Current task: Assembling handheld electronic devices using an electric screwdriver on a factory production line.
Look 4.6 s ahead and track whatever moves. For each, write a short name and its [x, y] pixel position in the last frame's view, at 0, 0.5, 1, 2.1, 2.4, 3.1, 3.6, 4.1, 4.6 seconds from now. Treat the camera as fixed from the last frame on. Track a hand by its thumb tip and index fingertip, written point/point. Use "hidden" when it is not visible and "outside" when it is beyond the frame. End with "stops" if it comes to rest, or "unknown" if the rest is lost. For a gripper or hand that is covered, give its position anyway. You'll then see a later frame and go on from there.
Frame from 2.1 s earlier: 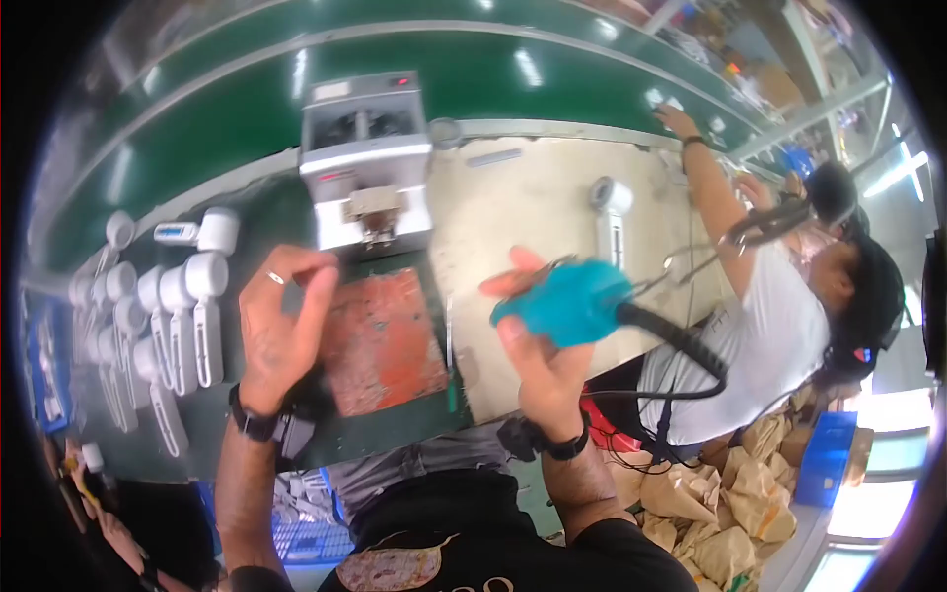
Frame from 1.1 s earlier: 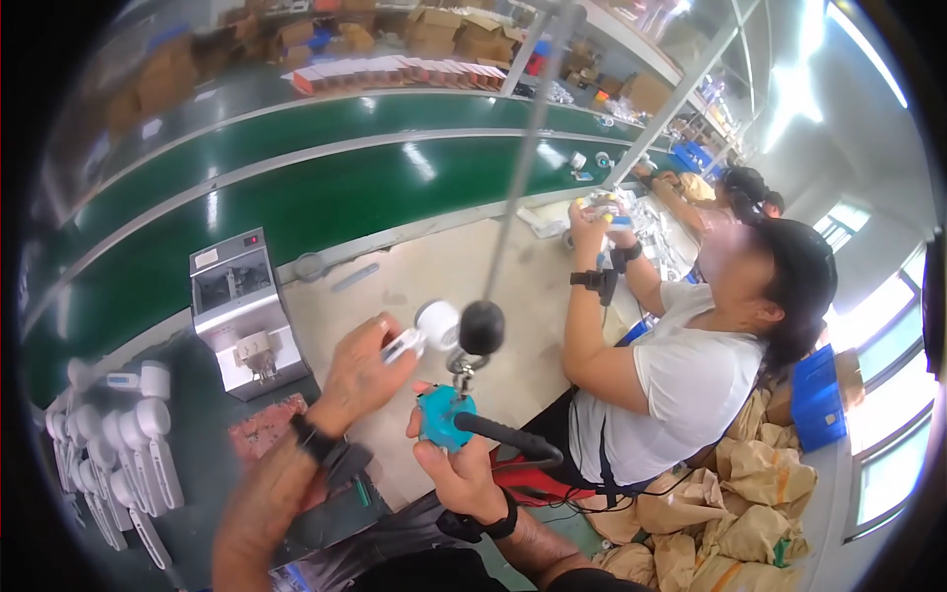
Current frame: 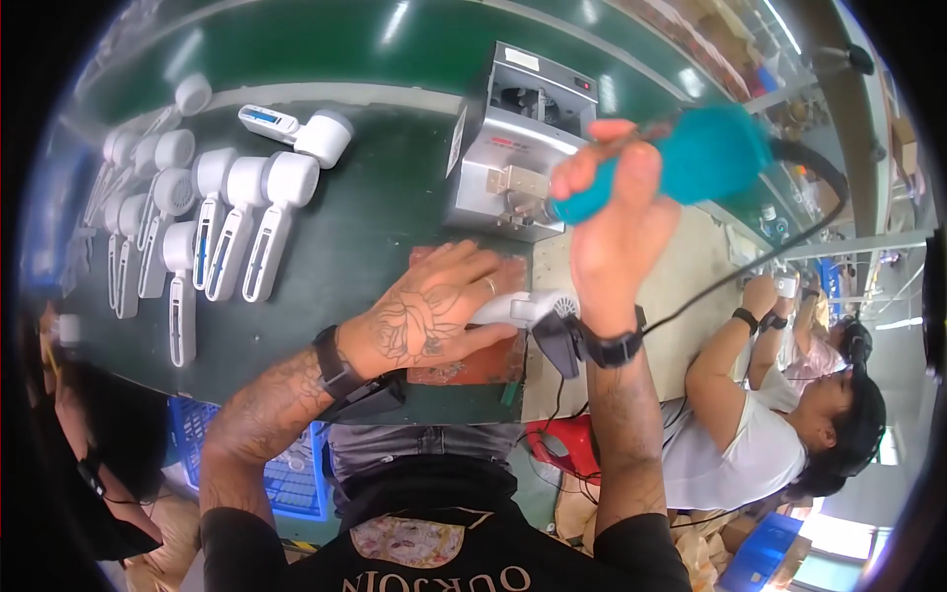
teal electric screwdriver: [669, 166] [625, 176] [654, 259] [642, 155] [620, 174] [661, 306] [608, 305] [641, 346] [667, 381]
white handheld device with round head: [513, 308] [511, 302] [514, 302] [511, 300] [510, 303] [515, 301] [519, 297] [529, 349] [359, 220]
left hand: [504, 329]/[514, 281] [498, 326]/[515, 265] [502, 322]/[516, 264] [505, 324]/[515, 270] [500, 317]/[511, 267] [503, 314]/[504, 286] [493, 319]/[519, 276] [490, 350]/[521, 320] [333, 258]/[350, 224]
right hand: [644, 145]/[592, 133] [595, 167]/[559, 162] [625, 258]/[592, 228] [607, 134]/[577, 128] [590, 162]/[557, 163] [636, 317]/[596, 269] [541, 305]/[551, 295] [592, 346]/[581, 317] [646, 402]/[609, 350]

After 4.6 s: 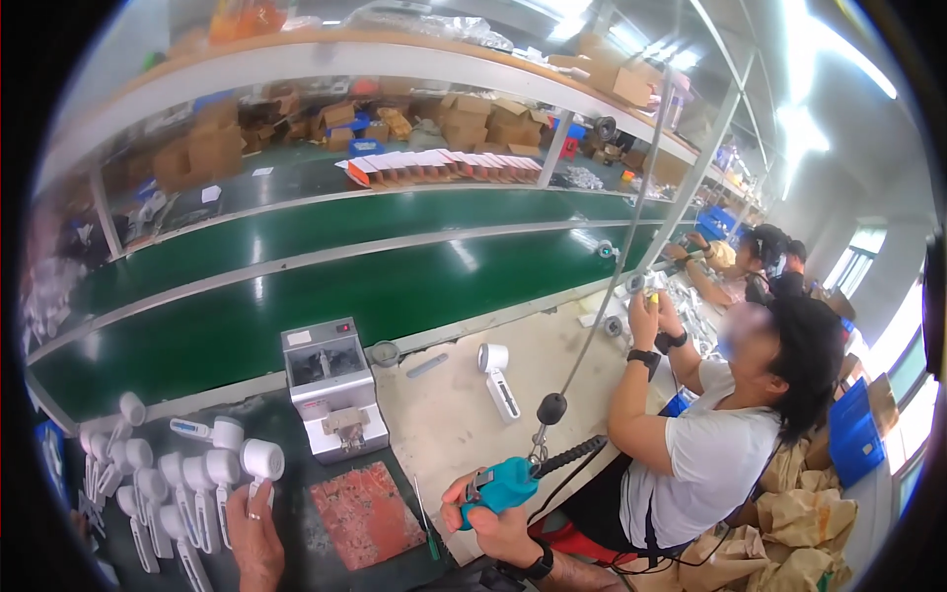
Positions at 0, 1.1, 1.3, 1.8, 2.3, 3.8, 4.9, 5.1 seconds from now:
teal electric screwdriver: [499, 488] [468, 447] [439, 406] [449, 417] [438, 431] hidden [440, 430] [439, 431]
white handheld device with round head: [259, 485] [206, 468] [211, 481] stops
left hand: [264, 511]/[261, 488] [230, 469]/[222, 438] [242, 464]/[227, 424] [303, 459]/[285, 428] [301, 460]/[289, 432] [302, 461]/[293, 439] stops
right hand: [472, 515]/[447, 493] [444, 469]/[421, 456] [411, 422]/[398, 413] [406, 426]/[407, 405] [396, 449]/[399, 410] unknown

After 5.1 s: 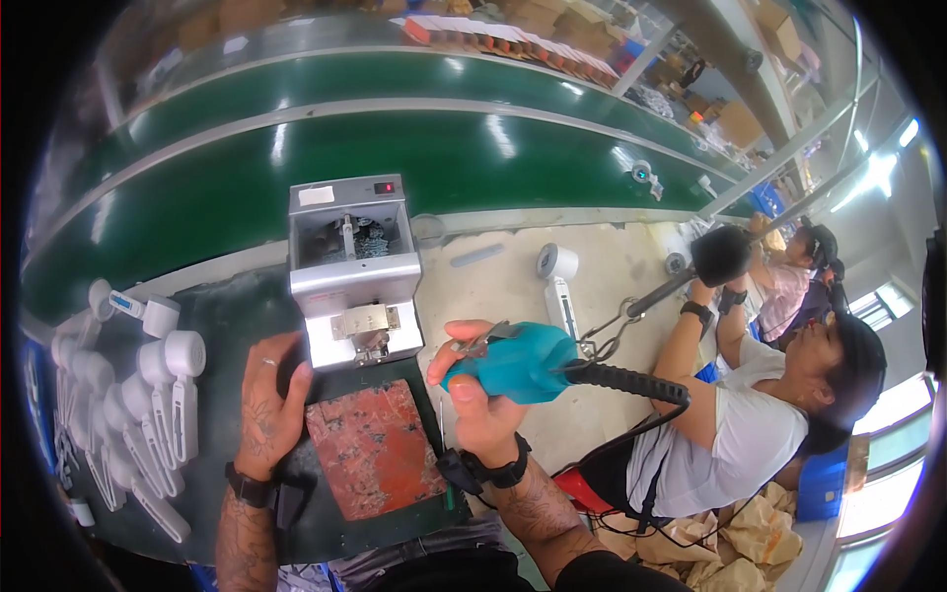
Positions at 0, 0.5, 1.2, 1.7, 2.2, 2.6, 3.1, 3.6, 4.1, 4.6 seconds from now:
teal electric screwdriver: [512, 363] [476, 361] [472, 358] [462, 360] [478, 355] [525, 360] [535, 361] [530, 359] [517, 361] [499, 362]
left hand: [304, 368]/[297, 340] [296, 366]/[295, 342] [288, 370]/[285, 359] [290, 374]/[291, 360] [293, 365]/[292, 364] [270, 360]/[272, 346] [307, 374]/[306, 366] [293, 364]/[291, 356] [295, 368]/[293, 356] [294, 375]/[286, 369]
right hand: [456, 382]/[458, 323] [423, 384]/[440, 327] [421, 383]/[434, 330] [421, 382]/[434, 328] [435, 375]/[457, 331] [492, 366]/[482, 308] [493, 372]/[494, 309] [491, 372]/[490, 315] [477, 375]/[477, 317] [441, 380]/[449, 329]

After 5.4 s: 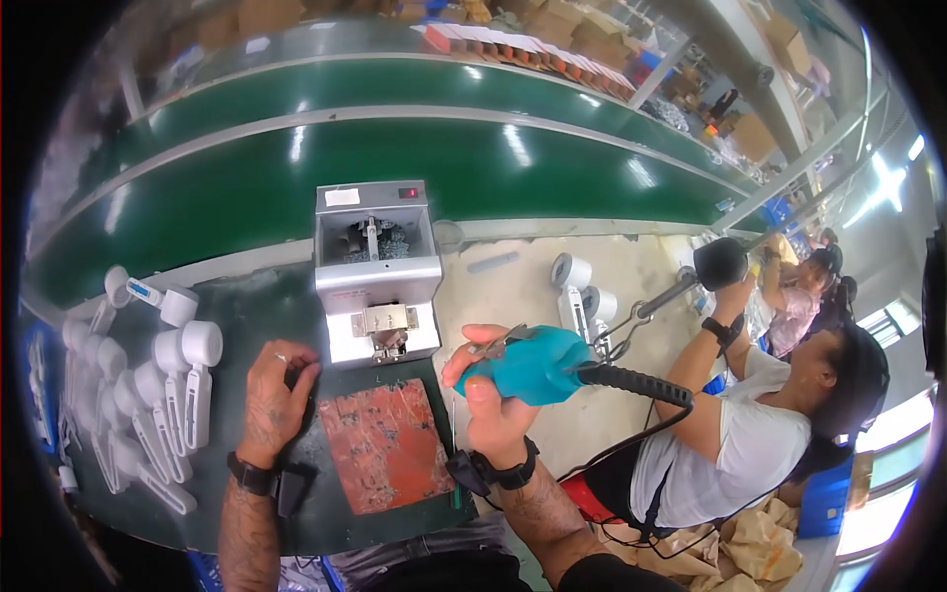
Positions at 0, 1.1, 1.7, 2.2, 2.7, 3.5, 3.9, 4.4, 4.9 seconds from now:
teal electric screwdriver: [527, 366] [527, 366] [545, 349] [534, 358] [526, 350] [493, 362] [504, 355] [480, 372] [465, 379]
left hand: [312, 368]/[305, 361] [316, 367]/[307, 361] [321, 361]/[318, 355] [329, 361]/[320, 371] [325, 359]/[310, 362] [330, 365]/[313, 365] [333, 368]/[315, 366] [335, 367]/[318, 367] [328, 373]/[312, 372]
right hand: [467, 381]/[473, 329] [468, 384]/[471, 329] [519, 356]/[506, 309] [511, 355]/[494, 314] [504, 352]/[494, 320] [512, 343]/[501, 306] [515, 346]/[499, 309] [516, 335]/[495, 324] [513, 341]/[486, 322]

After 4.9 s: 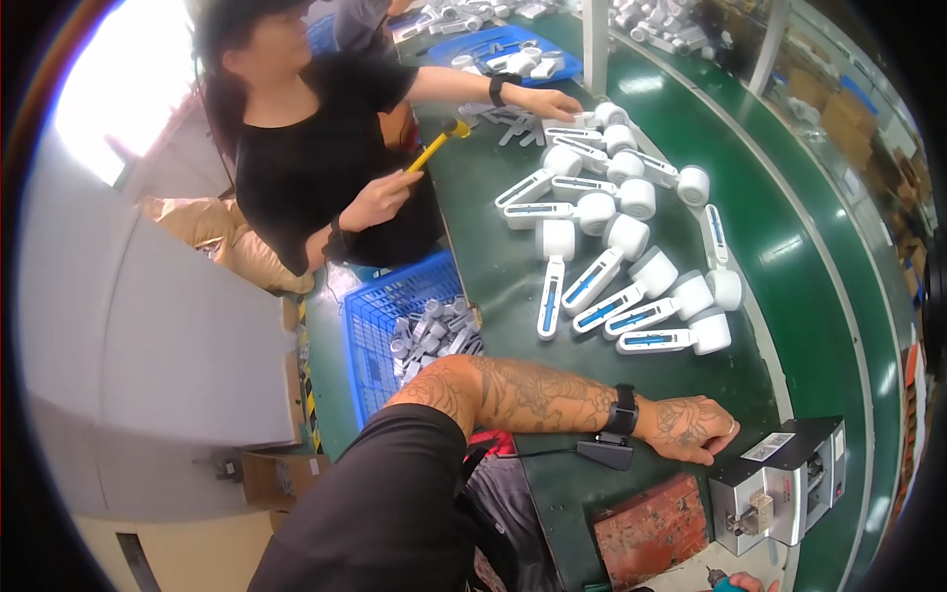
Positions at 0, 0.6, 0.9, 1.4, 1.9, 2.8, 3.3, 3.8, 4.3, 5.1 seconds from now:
teal electric screwdriver: [729, 585] outside outside outside outside outside outside stops
left hand: [707, 463]/[707, 448] [721, 447]/[730, 444] [711, 447]/[728, 440] [721, 453]/[727, 451] [719, 451]/[724, 448] [712, 454]/[719, 453] stops

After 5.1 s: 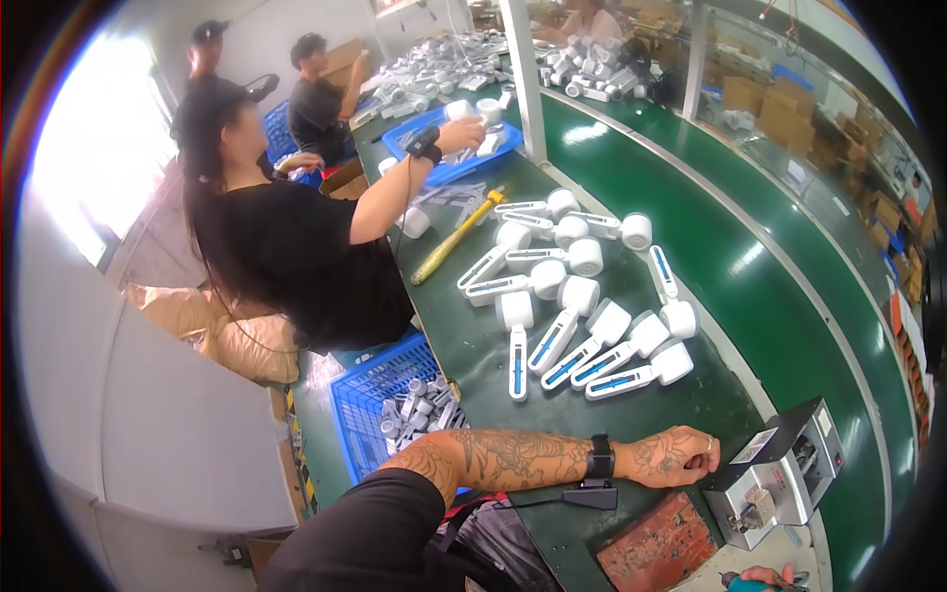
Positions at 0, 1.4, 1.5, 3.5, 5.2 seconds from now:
teal electric screwdriver: [759, 585] outside outside outside hidden
left hand: [701, 474]/[705, 469] [691, 450]/[714, 437] [689, 450]/[715, 436] [681, 565]/[720, 477] outside/[781, 580]
right hand: outside/[784, 568] outside/[785, 572] outside/[785, 573] [757, 590]/[775, 565] outside

